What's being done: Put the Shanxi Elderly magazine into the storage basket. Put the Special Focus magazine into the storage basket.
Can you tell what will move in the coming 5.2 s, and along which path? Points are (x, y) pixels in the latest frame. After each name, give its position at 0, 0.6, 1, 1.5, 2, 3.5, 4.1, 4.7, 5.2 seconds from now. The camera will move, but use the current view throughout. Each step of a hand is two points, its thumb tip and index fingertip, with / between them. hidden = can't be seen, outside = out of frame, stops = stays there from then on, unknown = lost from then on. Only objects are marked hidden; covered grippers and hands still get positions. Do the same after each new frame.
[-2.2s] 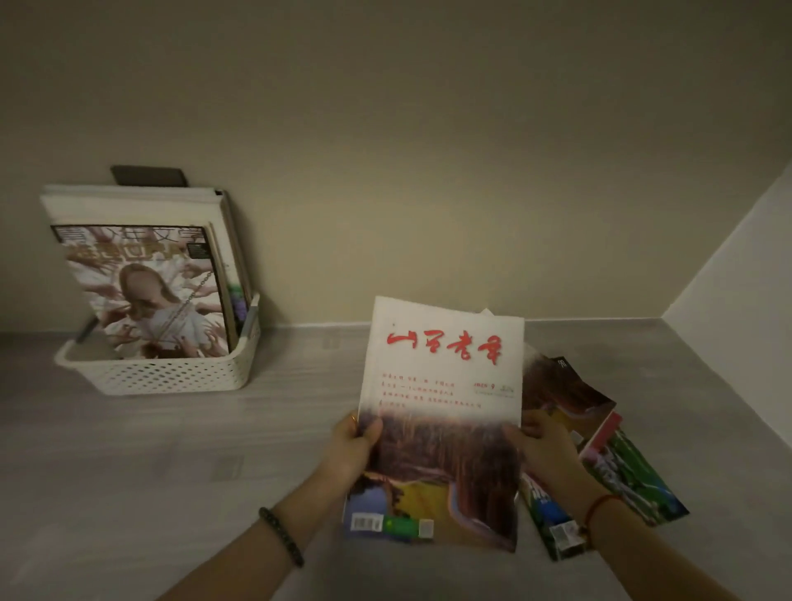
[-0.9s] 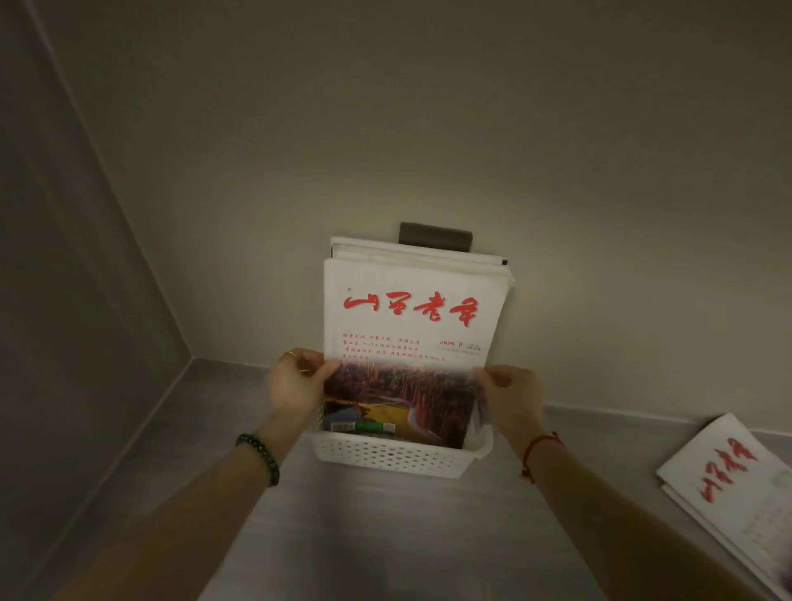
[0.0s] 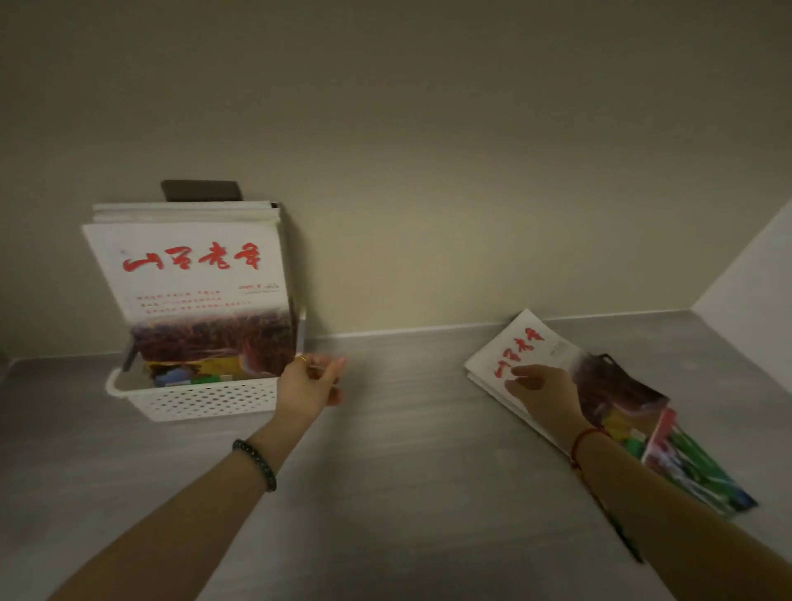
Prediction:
Shanxi Elderly magazine with autumn landscape cover: (573, 382) (550, 392) (536, 416) (414, 338) (218, 269) (218, 310) stops
Special Focus magazine with peach cover: hidden hidden (580, 389) (580, 389) (580, 389) (580, 389) (571, 401) (586, 395) (500, 467)
left hand: (342, 357)/(332, 369) (525, 405)/(533, 422) (527, 412)/(522, 399) (352, 336)/(355, 320) (99, 275)/(118, 280) (482, 387)/(475, 392) (546, 425)/(536, 435) (477, 456)/(482, 474) (492, 466)/(484, 447)
right hand: (506, 382)/(511, 372) (577, 445)/(572, 418) (554, 460)/(541, 452) (485, 337)/(479, 319) (270, 255)/(268, 254) (588, 436)/(592, 401) (570, 445)/(554, 432) (567, 431)/(567, 427) (536, 476)/(527, 448)

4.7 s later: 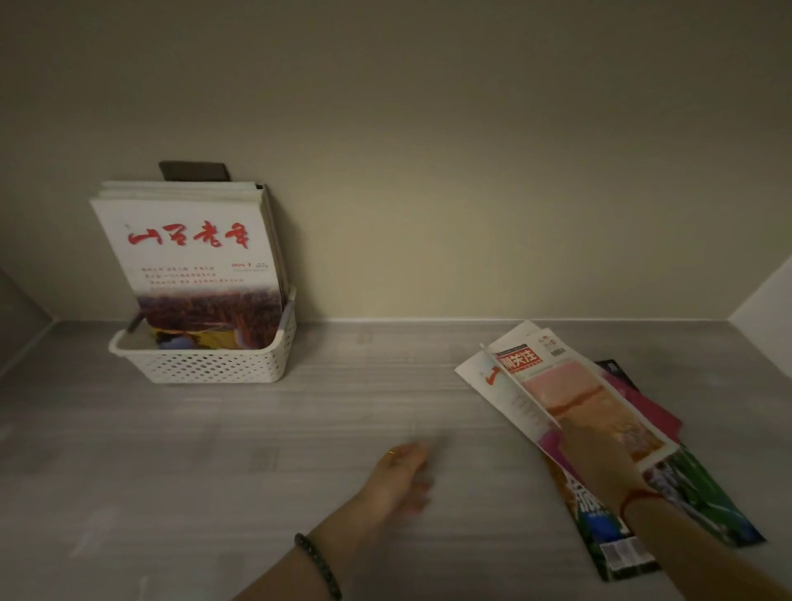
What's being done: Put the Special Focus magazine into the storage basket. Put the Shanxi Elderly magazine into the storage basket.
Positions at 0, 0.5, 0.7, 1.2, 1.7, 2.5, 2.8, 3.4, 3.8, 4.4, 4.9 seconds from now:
Special Focus magazine with peach cover: (575, 399) (465, 461) (459, 427) (228, 252) (216, 283) (207, 295) (207, 295) (207, 295) (207, 295) (207, 295) hidden
Shanxi Elderly magazine with pink cover: (532, 419) (532, 419) (532, 419) (532, 419) (532, 419) (532, 419) (532, 419) (637, 378) (567, 401) (197, 224) (176, 267)
left hand: (429, 444)/(430, 461) (445, 455)/(441, 436) (408, 429)/(413, 404) (116, 254)/(127, 258) (137, 278)/(132, 279) (256, 321)/(231, 333) (405, 365)/(389, 372) (546, 404)/(525, 406) (467, 400)/(474, 371) (146, 246)/(154, 227) (129, 276)/(135, 272)
right hand: (540, 432)/(543, 428) (493, 472)/(491, 444) (497, 444)/(506, 410) (282, 267)/(282, 261) (259, 286)/(261, 290) (405, 361)/(413, 343) (530, 428)/(549, 394) (553, 428)/(549, 428) (548, 421)/(577, 381) (321, 266)/(318, 259) (267, 289)/(264, 298)

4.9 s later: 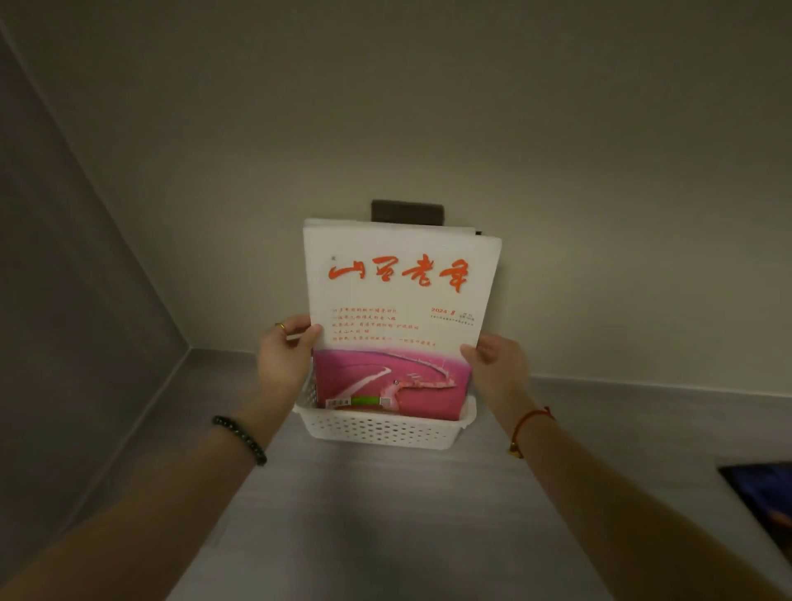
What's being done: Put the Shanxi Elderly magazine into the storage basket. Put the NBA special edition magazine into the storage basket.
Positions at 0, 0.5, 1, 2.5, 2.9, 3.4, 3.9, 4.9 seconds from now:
NBA magazine: (767, 502) (767, 502) (767, 502) (733, 503) (527, 355) (384, 291) (405, 346) (396, 355)
left hand: (316, 325)/(317, 318) (322, 320)/(321, 312) (355, 354)/(340, 335) outside (533, 399)/(534, 375) (305, 314)/(305, 303) (349, 310)/(313, 279) (335, 236)/(327, 213)
right hand: (464, 349)/(461, 360) (419, 354)/(450, 327) (528, 464)/(554, 398) outside (690, 438)/(677, 408) (461, 335)/(456, 330) (439, 340)/(474, 306) (466, 238)/(463, 238)

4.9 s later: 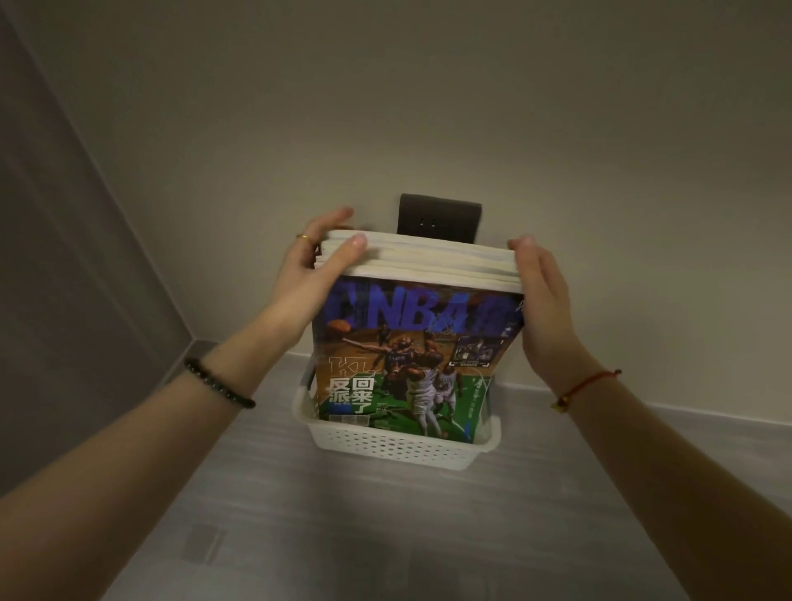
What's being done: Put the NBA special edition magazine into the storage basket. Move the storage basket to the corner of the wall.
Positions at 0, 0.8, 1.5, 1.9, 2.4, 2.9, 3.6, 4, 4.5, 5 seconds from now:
NBA magazine: (411, 359) (413, 361) (452, 449) outside outside hidden hidden hidden hidden hidden
white perforated storage basket: (396, 445) (397, 447) (394, 522) outside outside outside outside stops
left hand: (360, 236)/(352, 208) (400, 423)/(331, 436) (407, 501)/(383, 464) outside/(608, 574) outside outside outside unknown
right hand: (509, 245)/(504, 244) (444, 357)/(466, 311) (474, 437)/(512, 379) outside unknown

